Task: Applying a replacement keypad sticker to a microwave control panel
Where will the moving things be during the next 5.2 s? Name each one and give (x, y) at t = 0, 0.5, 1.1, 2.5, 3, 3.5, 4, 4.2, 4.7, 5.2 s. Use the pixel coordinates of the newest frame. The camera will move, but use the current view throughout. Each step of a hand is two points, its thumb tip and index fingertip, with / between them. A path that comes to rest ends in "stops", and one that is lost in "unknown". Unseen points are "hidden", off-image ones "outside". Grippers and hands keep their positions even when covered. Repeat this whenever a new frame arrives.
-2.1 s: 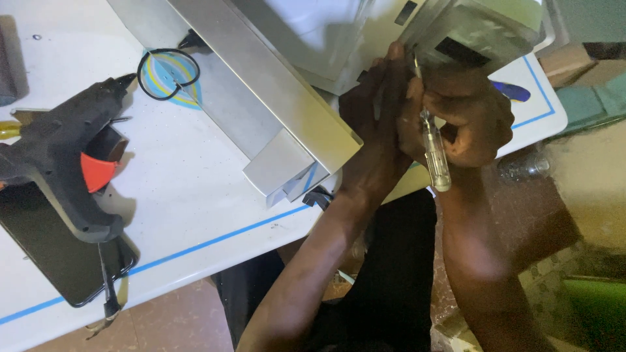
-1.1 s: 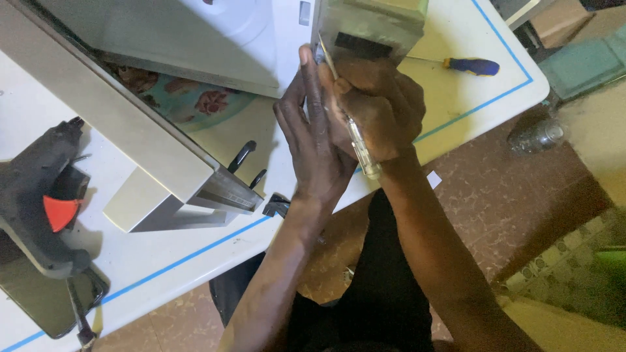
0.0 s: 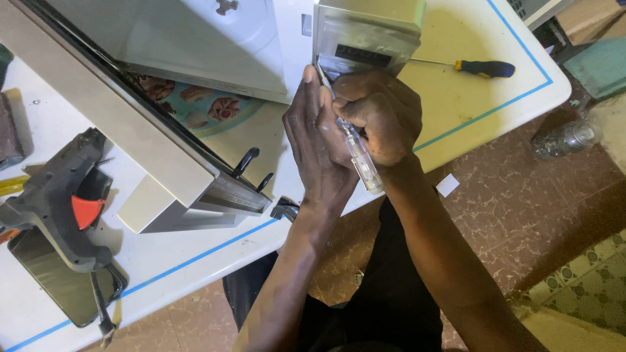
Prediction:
clear-handled tester screwdriver: (350, 135) (354, 131) (437, 185) (428, 175) (423, 177) (424, 177) (425, 176) (424, 175) (432, 188) (475, 147)
silver keypad sticker: (359, 65) (361, 63) (360, 80) (356, 79) (357, 80) (361, 77) (369, 75) (370, 73) (360, 70) (355, 76)
left hand: (348, 120)/(316, 83) (360, 128)/(319, 87) (329, 88)/(298, 50) (307, 108)/(306, 106) (316, 78)/(304, 62) (312, 59)/(310, 65) (323, 58)/(307, 56) (318, 58)/(309, 55) (404, 118)/(405, 118) (323, 136)/(299, 112)
right hand: (329, 95)/(345, 111) (312, 73)/(345, 110) (409, 149)/(428, 164) (401, 153)/(418, 157) (399, 151)/(415, 160) (401, 153)/(418, 158) (402, 154)/(420, 159) (402, 154)/(420, 159) (408, 153)/(418, 164) (436, 111)/(434, 99)

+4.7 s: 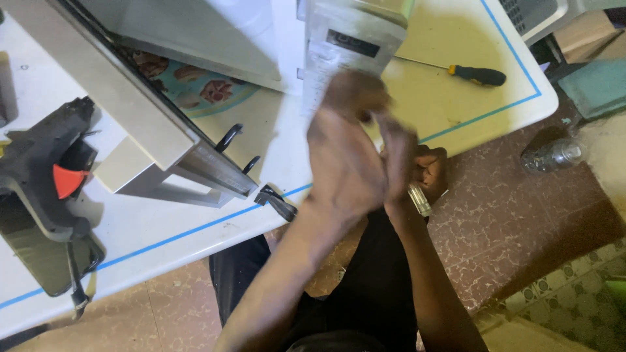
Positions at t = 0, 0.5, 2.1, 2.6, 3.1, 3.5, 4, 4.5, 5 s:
clear-handled tester screwdriver: (413, 188) (450, 145) (444, 91) (451, 84) (458, 77) (468, 76) (447, 73) (421, 94) (410, 101)
silver keypad sticker: (344, 61) (344, 70) (337, 77) (335, 95) (338, 75) (340, 69) (356, 52) (334, 61) (334, 61)
left hand: (385, 112)/(384, 111) (309, 127)/(287, 101) (353, 126)/(295, 107) (298, 126)/(297, 116) (357, 116)/(312, 83) (360, 111)/(310, 75) (361, 79)/(329, 21) (359, 65)/(284, 21) (382, 90)/(295, 44)
right hand: (392, 152)/(402, 164) (415, 107)/(416, 97) (380, 44)/(399, 51) unknown

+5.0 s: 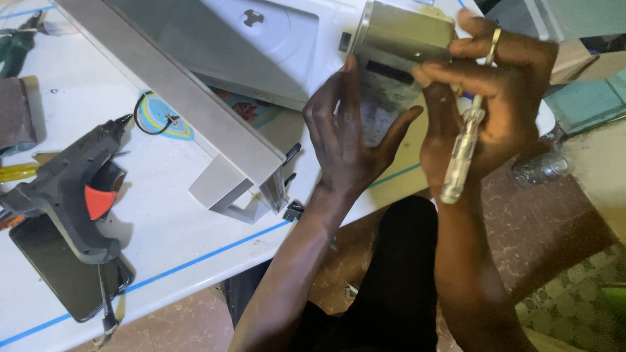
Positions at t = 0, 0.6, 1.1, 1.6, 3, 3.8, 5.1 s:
clear-handled tester screwdriver: (473, 117) (482, 113) (509, 94) (494, 99) (405, 146) (390, 145) (393, 144)
silver keypad sticker: (387, 83) (387, 87) (393, 83) (392, 84) (375, 89) (376, 91) (377, 95)
left hand: (419, 108)/(349, 68) (419, 102)/(354, 58) (413, 101)/(368, 58) (413, 105)/(363, 52) (339, 133)/(365, 99) (347, 131)/(355, 104) (327, 141)/(353, 105)
right hand: (419, 56)/(433, 62) (425, 52)/(441, 58) (431, 51)/(485, 32) (432, 52)/(460, 44) (374, 145)/(391, 116) (355, 145)/(391, 128) (369, 139)/(385, 131)

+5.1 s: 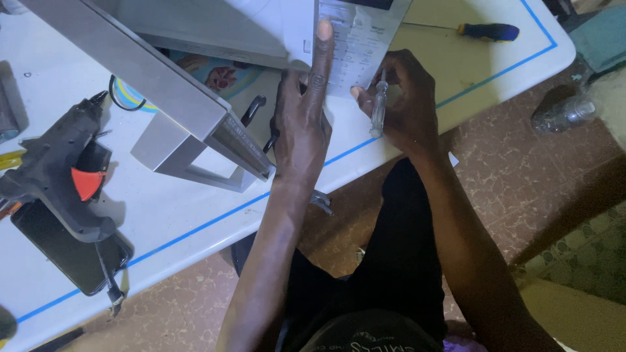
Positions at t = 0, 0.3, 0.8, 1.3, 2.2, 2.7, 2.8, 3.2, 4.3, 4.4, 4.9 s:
clear-handled tester screwdriver: (380, 93) (372, 93) (383, 91) (377, 91) (370, 92) (374, 89) (372, 92) (376, 93) (301, 123) (295, 125) (355, 106)
silver keypad sticker: (357, 37) (359, 37) (358, 39) (361, 37) (359, 37) (358, 36) (357, 38) (358, 37) (298, 44) (293, 45) (340, 42)
left hand: (311, 98)/(324, 49) (310, 98)/(325, 49) (303, 96)/(321, 49) (308, 97)/(319, 47) (303, 111)/(318, 52) (305, 102)/(317, 56) (317, 92)/(318, 47) (308, 98)/(321, 48) (289, 130)/(287, 88) (266, 149)/(262, 86) (300, 97)/(295, 81)
right hand: (354, 90)/(372, 79) (339, 88)/(367, 70) (353, 85)/(368, 76) (341, 84)/(368, 70) (330, 82)/(369, 63) (328, 86)/(369, 62) (331, 97)/(368, 64) (331, 92)/(370, 64) (244, 125)/(255, 107) (295, 115)/(308, 101) (345, 102)/(356, 77)

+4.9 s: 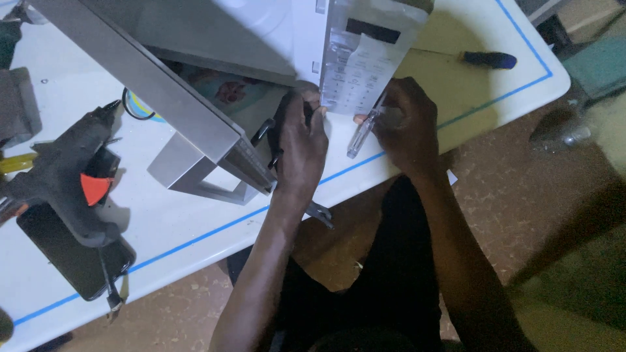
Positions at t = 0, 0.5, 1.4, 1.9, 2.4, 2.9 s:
silver keypad sticker: (362, 59) (366, 59) (368, 58) (360, 53) (368, 44) (370, 16)
left hand: (321, 106)/(318, 91) (334, 105)/(327, 84) (387, 86)/(364, 47) (404, 71)/(394, 12) (410, 50)/(417, 9) (425, 32)/outside
right hand: (363, 112)/(375, 91) (372, 118)/(384, 95) (377, 113)/(385, 90) (375, 120)/(387, 90) stops

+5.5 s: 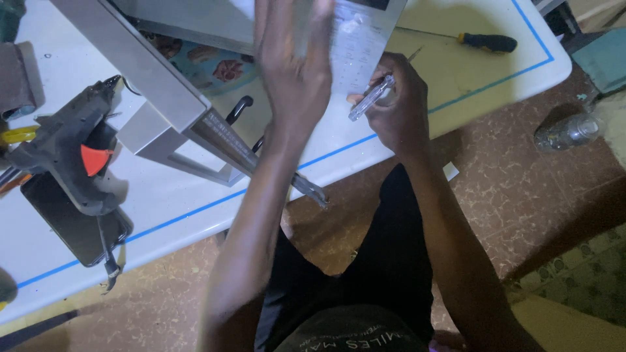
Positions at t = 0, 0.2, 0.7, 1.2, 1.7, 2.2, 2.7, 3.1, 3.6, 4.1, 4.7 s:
clear-handled tester screwdriver: (384, 85) (386, 83) (386, 83) (385, 83) (390, 79) (389, 81) (388, 81) (390, 82) (392, 79) (403, 74) (431, 74)
silver keypad sticker: (358, 34) (352, 34) (352, 37) (350, 37) (347, 38) (347, 39) (349, 38) (347, 35) (346, 33) (343, 26) (347, 36)
right hand: (348, 99)/(373, 75) (350, 97)/(374, 73) (353, 97)/(370, 74) (356, 96)/(374, 74) (355, 85)/(370, 62) (352, 87)/(372, 66) (351, 89)/(369, 69) (353, 94)/(370, 66) (358, 93)/(368, 59) (371, 84)/(381, 58) (412, 54)/(402, 54)

